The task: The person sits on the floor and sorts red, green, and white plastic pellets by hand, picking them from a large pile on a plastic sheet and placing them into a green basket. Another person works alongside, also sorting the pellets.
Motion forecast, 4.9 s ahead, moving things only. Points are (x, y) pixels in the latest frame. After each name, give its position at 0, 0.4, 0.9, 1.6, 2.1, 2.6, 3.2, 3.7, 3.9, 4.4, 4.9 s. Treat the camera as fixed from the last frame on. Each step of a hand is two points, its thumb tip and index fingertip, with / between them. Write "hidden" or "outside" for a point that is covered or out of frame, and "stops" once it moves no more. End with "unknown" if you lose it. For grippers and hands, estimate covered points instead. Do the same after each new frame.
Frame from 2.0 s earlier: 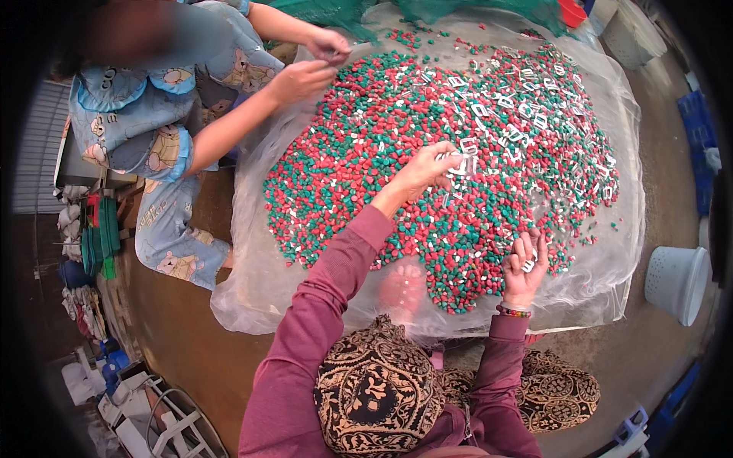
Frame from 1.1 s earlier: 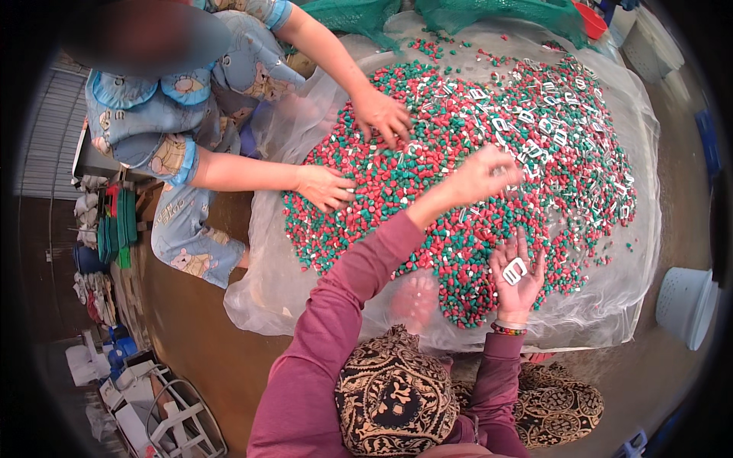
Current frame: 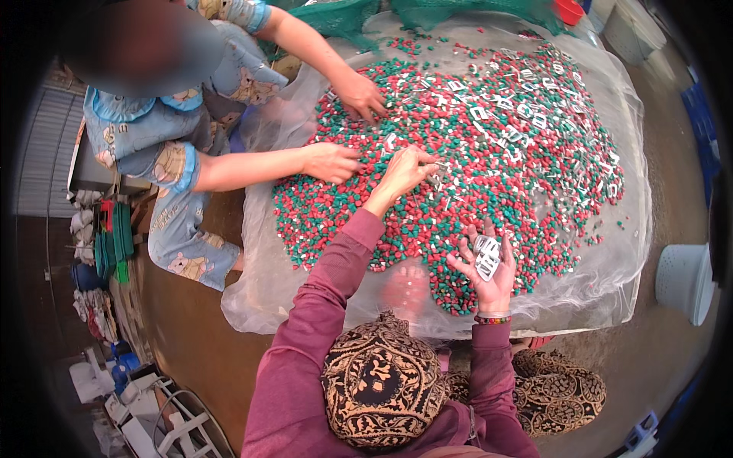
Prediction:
bunch of silver metal buckles: (487, 256) (466, 241) (473, 221) (460, 263) (470, 267) (491, 266) (490, 263) (480, 256) (471, 252) outside hidden
left hand: (437, 167)/(435, 158) (433, 176)/(439, 173) (437, 214)/(438, 203) (420, 253)/(428, 240) (466, 213)/(472, 197) (453, 162)/(454, 156) (450, 207)/(447, 207) (382, 150)/(392, 156) (426, 193)/(425, 190) (419, 208)/(421, 204) (397, 187)/(408, 182)
right hand: (504, 236)/(487, 219) (471, 217)/(457, 208) (466, 206)/(464, 198) (457, 245)/(460, 234) (487, 240)/(468, 234) (509, 249)/(489, 232) (509, 244)/(492, 238) (498, 239)/(482, 223) (483, 235)/(472, 228) outside (527, 117)/(509, 113)

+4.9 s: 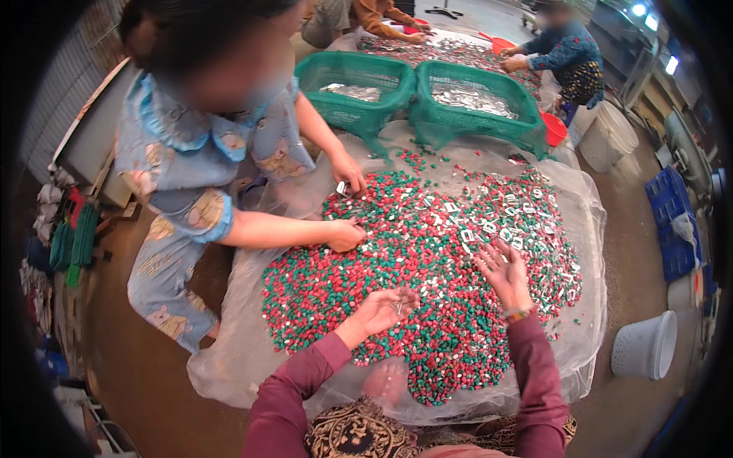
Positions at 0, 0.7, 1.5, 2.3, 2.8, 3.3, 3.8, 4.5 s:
white translucent mesh sheet: (412, 284) (412, 284) (412, 284) (412, 284) (427, 272) (440, 276) (427, 286) (439, 289)
left hand: (397, 295)/(407, 291) (446, 210)/(449, 208) (445, 329)/(453, 326) (416, 422)/(444, 417) (421, 371)/(441, 366) (422, 395)/(443, 389) (406, 418)/(426, 413) (427, 268)/(433, 265)
right hand: (511, 245)/(496, 239) (519, 327)/(504, 321) (522, 400)/(528, 382) (514, 397)/(490, 404) (510, 382)/(506, 383) (529, 381)/(530, 382) (541, 350)/(558, 344) (518, 419)/(524, 423)

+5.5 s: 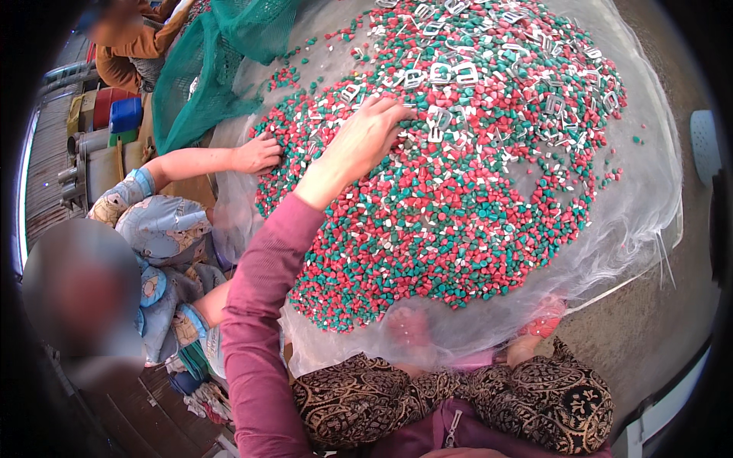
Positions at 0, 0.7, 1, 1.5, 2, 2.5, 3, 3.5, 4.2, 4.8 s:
left hand: (403, 129)/(410, 114) (404, 234)/(408, 223) (394, 155)/(395, 149) (388, 182)/(387, 172) (439, 152)/(434, 140) (409, 202)/(387, 194) (392, 172)/(413, 173) (454, 158)/(450, 138) (393, 183)/(402, 167) (465, 229)/(469, 211)
right hand: (512, 344)/(503, 346) (568, 365)/(565, 353) (484, 189)/(461, 168) (484, 190)/(459, 175) (482, 162)/(476, 161) (487, 193)/(473, 173) (477, 169)/(471, 167) (492, 152)/(484, 139) (501, 215)/(498, 203) (491, 181)/(488, 161)

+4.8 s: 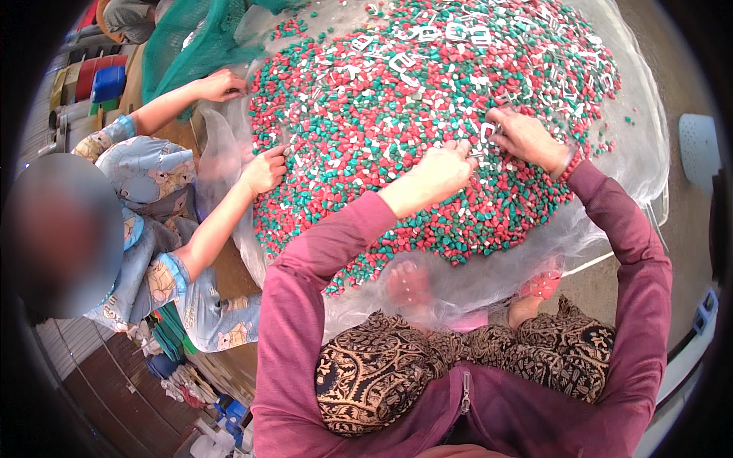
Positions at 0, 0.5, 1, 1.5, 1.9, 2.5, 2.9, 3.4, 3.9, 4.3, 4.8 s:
bunch of silver metal buckles: (415, 146) (429, 154) (299, 127) hidden hidden hidden (400, 84) (419, 65) (406, 76) (396, 87) (383, 96)
bunch of silver metal buckles: hidden hidden hidden (498, 85) (482, 27) (452, 90) (485, 81) (531, 72) (499, 80) (479, 86) (479, 95)
left hand: (467, 182)/(471, 164) (440, 146)/(424, 151) (281, 106)/(293, 111) (304, 57)/(301, 57) (331, 56)/(337, 65) (350, 62)/(344, 60) (404, 83)/(390, 86) (425, 62)/(427, 36) (461, 115)/(452, 105) (386, 54)/(403, 76) (365, 65)/(378, 75)
right hand: (494, 136)/(492, 118) (453, 89)/(435, 78) (469, 142)/(465, 135) (487, 69)/(482, 73) (474, 33)/(467, 19) (460, 100)/(441, 72) (477, 96)/(466, 74) (525, 62)/(505, 43) (487, 80)/(485, 72) (492, 91)/(497, 83) (478, 104)/(474, 84)

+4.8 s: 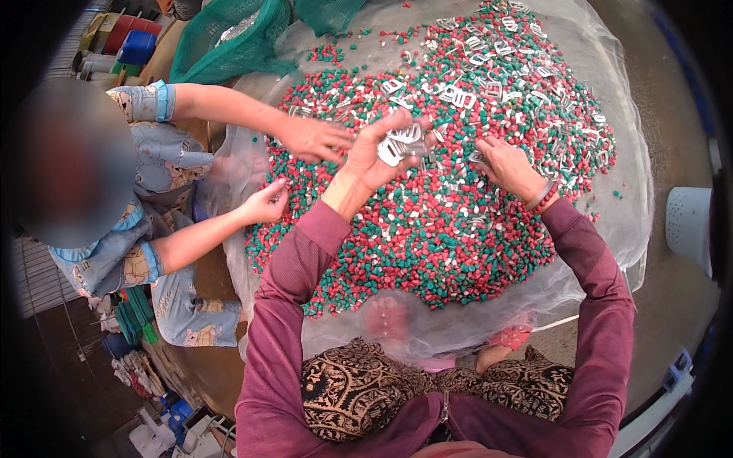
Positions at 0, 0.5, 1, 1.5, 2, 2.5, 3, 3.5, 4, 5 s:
bunch of silver metal buckles: (402, 143) (433, 156) (396, 145) (422, 194) outside hidden hidden hidden hidden hidden
bunch of silver metal buckles: (485, 157) (483, 169) (485, 174) (425, 197) outside hidden hidden hidden hidden hidden
left hand: (393, 111)/(402, 122) (451, 154)/(454, 147) (396, 129)/(403, 120) (410, 157)/(437, 159) outside (445, 128)/(443, 118) (377, 69)/(390, 71) (425, 132)/(408, 119) (464, 147)/(449, 144) (437, 158)/(450, 150)
right hand: (481, 163)/(481, 144) (468, 164)/(461, 154) (481, 150)/(473, 149) (424, 216)/(414, 190) (503, 124)/(499, 92) (485, 126)/(484, 91) (467, 235)/(452, 208) (526, 152)/(515, 127) (505, 150)/(508, 122) (534, 174)/(541, 157)

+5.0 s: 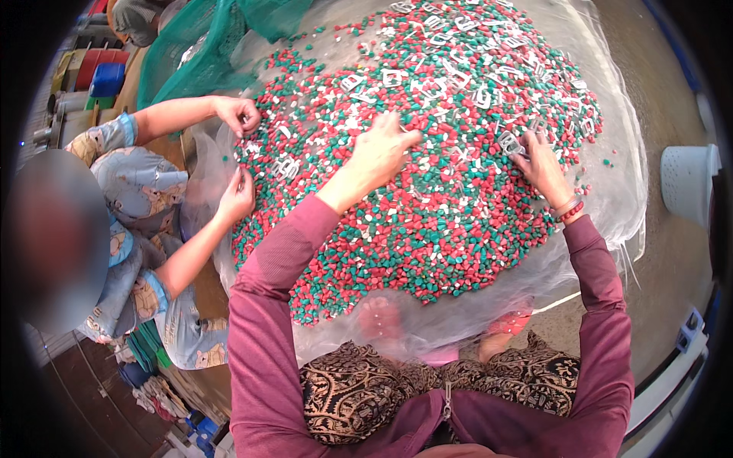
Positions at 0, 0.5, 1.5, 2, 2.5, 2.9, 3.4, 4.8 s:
tangled silver metal buckles: (510, 143) (500, 149) (458, 143) (440, 166) (448, 164) (438, 152) (434, 144) hidden
left hand: (408, 152)/(420, 142) (432, 175)/(427, 155) (429, 139)/(438, 135) (439, 136)/(439, 142) (439, 160)/(443, 147) (425, 135)/(431, 136) (417, 128)/(419, 116) (361, 38)/(365, 35)
right hand: (516, 153)/(521, 134) (500, 152)/(491, 133) (483, 146)/(476, 126) (478, 145)/(465, 134) (469, 148)/(465, 138) (466, 157)/(455, 145) (438, 142)/(433, 141) (488, 135)/(478, 104)

